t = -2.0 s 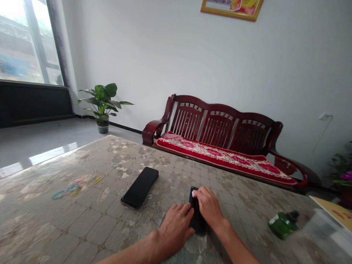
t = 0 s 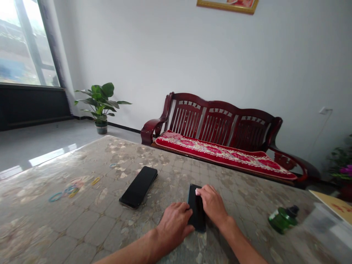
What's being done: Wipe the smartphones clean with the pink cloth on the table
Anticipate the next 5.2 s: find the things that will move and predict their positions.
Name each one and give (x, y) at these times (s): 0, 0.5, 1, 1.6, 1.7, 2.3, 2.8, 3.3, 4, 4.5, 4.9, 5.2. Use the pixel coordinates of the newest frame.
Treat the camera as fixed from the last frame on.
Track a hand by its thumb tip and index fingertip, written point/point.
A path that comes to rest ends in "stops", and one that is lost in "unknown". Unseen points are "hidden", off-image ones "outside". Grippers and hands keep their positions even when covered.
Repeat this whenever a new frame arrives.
black smartphone with blue edges: (197, 208) (196, 208) (197, 209) (196, 207) (197, 207) (196, 207) (197, 207) (195, 206) (195, 209) (191, 200) (186, 199) (192, 207)
small pink cloth: (198, 192) (198, 189) (192, 191) (196, 189) (195, 192) (195, 198) (196, 197) (194, 203) (193, 204) (197, 203) (196, 200) (200, 193)
left hand: (193, 230)/(191, 219) (193, 230)/(191, 221) (193, 229)/(191, 221) (193, 230)/(191, 219) (193, 230)/(191, 220) (193, 231)/(191, 221) (194, 231)/(191, 220) (189, 204)/(190, 205) (191, 204)/(200, 199) (180, 205)/(186, 187) (185, 209)/(178, 195) (192, 227)/(186, 207)
right hand: (203, 193)/(197, 196) (202, 191)/(197, 194) (197, 193)/(191, 197) (199, 192)/(194, 195) (199, 194)/(194, 198) (201, 199)/(194, 203) (200, 200)/(194, 201) (197, 205)/(193, 208) (197, 206)/(193, 208) (202, 203)/(196, 208) (201, 200)/(195, 204) (204, 195)/(199, 197)

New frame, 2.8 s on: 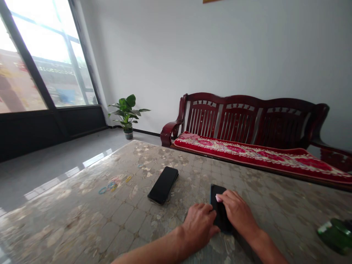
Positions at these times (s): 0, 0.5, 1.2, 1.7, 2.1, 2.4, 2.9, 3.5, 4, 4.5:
black smartphone with blue edges: (221, 208) (219, 207) (219, 210) (214, 201) (209, 199) (215, 208) (218, 215) (217, 215) (217, 214) (219, 213)
small pink cloth: (219, 198) (217, 204) (217, 205) (221, 205) (220, 201) (224, 194) (221, 195) (216, 202) (216, 198) (217, 197)
left hand: (219, 233)/(215, 221) (212, 204)/(214, 206) (214, 205)/(224, 200) (202, 204)/(207, 188) (208, 209)/(200, 195) (217, 228)/(209, 207) (214, 236)/(215, 216) (217, 240)/(215, 219) (217, 239)/(215, 217) (216, 236)/(217, 216)
right hand: (224, 201)/(217, 202) (221, 206)/(217, 209) (221, 207)/(216, 209) (226, 205)/(220, 209) (225, 202)/(219, 205) (228, 196)/(222, 198) (226, 199)/(219, 199) (222, 202)/(215, 203) (222, 198)/(215, 200) (222, 197)/(216, 201)

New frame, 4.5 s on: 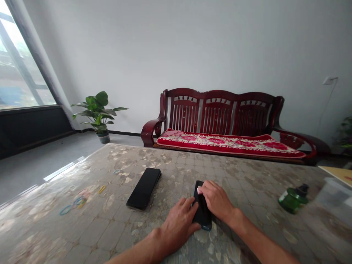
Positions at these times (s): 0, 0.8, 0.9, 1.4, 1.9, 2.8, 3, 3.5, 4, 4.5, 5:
black smartphone with blue edges: (202, 205) (202, 204) (202, 203) (202, 204) (201, 203) (202, 197) (201, 197) (202, 195) (196, 193) stops
small pink cloth: (200, 190) (203, 182) (201, 187) (206, 188) (199, 180) (199, 193) (200, 192) (201, 189) (200, 186) (200, 187) (203, 186)
left hand: (200, 228)/(201, 208) (199, 224)/(199, 208) (199, 223)/(199, 209) (199, 224)/(199, 209) (198, 223)/(198, 213) (192, 211)/(191, 203) (191, 209)/(189, 202) (198, 205)/(198, 206) (188, 195)/(192, 193) stops
right hand: (205, 189)/(199, 194) (206, 183)/(202, 187) (206, 188)/(200, 192) (209, 189)/(205, 194) (201, 182)/(198, 187) (199, 192)/(196, 190) (201, 190)/(198, 187) (203, 190)/(200, 185) (206, 188)/(199, 184) (205, 190)/(197, 188) (208, 189)/(201, 185)

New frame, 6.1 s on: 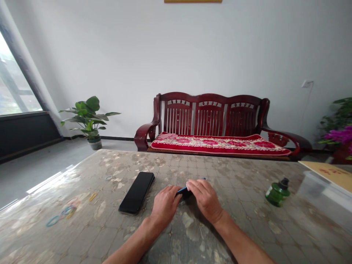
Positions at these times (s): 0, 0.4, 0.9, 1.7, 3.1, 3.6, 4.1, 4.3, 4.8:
black smartphone with blue edges: (186, 192) (188, 191) (189, 191) (186, 193) (199, 187) (196, 179) (199, 183) (196, 184) (186, 191)
small pink cloth: (189, 186) (202, 176) (205, 177) (188, 187) (203, 179) (205, 177) (205, 171) (199, 171) (200, 179)
left hand: (180, 194)/(182, 193) (179, 194)/(181, 192) (179, 194)/(181, 192) (179, 195)/(182, 194) (197, 185)/(197, 184) (195, 174)/(194, 175) (195, 178)/(198, 175) (193, 178)/(193, 178) (175, 194)/(177, 192)
right hand: (195, 188)/(187, 183) (207, 179)/(201, 175) (207, 178)/(203, 177) (193, 189)/(186, 185) (207, 179)/(202, 178) (208, 173)/(204, 174) (209, 174)/(203, 170) (204, 177)/(199, 171) (204, 182)/(198, 179)

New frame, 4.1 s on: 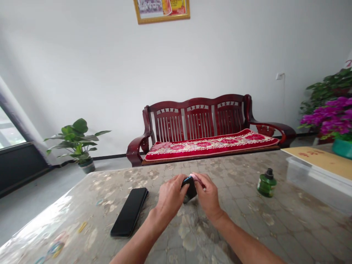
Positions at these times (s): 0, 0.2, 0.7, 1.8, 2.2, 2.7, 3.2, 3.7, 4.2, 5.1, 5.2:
black smartphone with blue edges: (189, 189) (186, 191) (178, 200) (179, 202) (179, 202) (180, 202) (180, 199) (183, 209) (189, 213) stops
small pink cloth: (193, 177) (187, 178) (191, 185) (182, 192) (177, 197) (184, 191) (190, 184) (186, 192) (187, 199) (187, 193) (187, 192)
left hand: (185, 185)/(187, 182) (183, 186)/(183, 186) (168, 205)/(170, 203) (171, 208)/(173, 205) (171, 207)/(173, 205) (172, 208)/(173, 205) (171, 206)/(172, 200) (178, 221)/(181, 205) (187, 233)/(189, 215) (190, 233)/(191, 219) (191, 235)/(192, 220)
right hand: (196, 179)/(192, 175) (193, 182)/(186, 178) (195, 187)/(189, 186) (185, 195)/(178, 191) (182, 200)/(174, 194) (187, 194)/(181, 188) (193, 185)/(188, 183) (190, 192)/(185, 194) (191, 200)/(185, 202) (190, 195)/(186, 200) (191, 194)/(185, 198)

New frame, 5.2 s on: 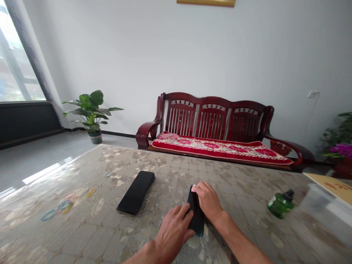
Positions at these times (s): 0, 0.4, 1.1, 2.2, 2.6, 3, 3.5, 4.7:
small pink cloth: (194, 188) (193, 198) (192, 197) (194, 195) (193, 198) (191, 186) (195, 185) (189, 185)
left hand: (192, 231)/(195, 216) (194, 234)/(196, 219) (195, 237)/(195, 219) (194, 236)/(196, 218) (195, 238)/(195, 220) (195, 238)/(196, 218) (196, 236)/(196, 217) (193, 228)/(194, 215)
right hand: (198, 191)/(191, 194) (198, 200)/(192, 202) (195, 199)/(191, 201) (198, 199)/(193, 200) (196, 199)/(191, 202) (195, 188)/(190, 191) (198, 187)/(194, 190) (192, 186)/(188, 189)

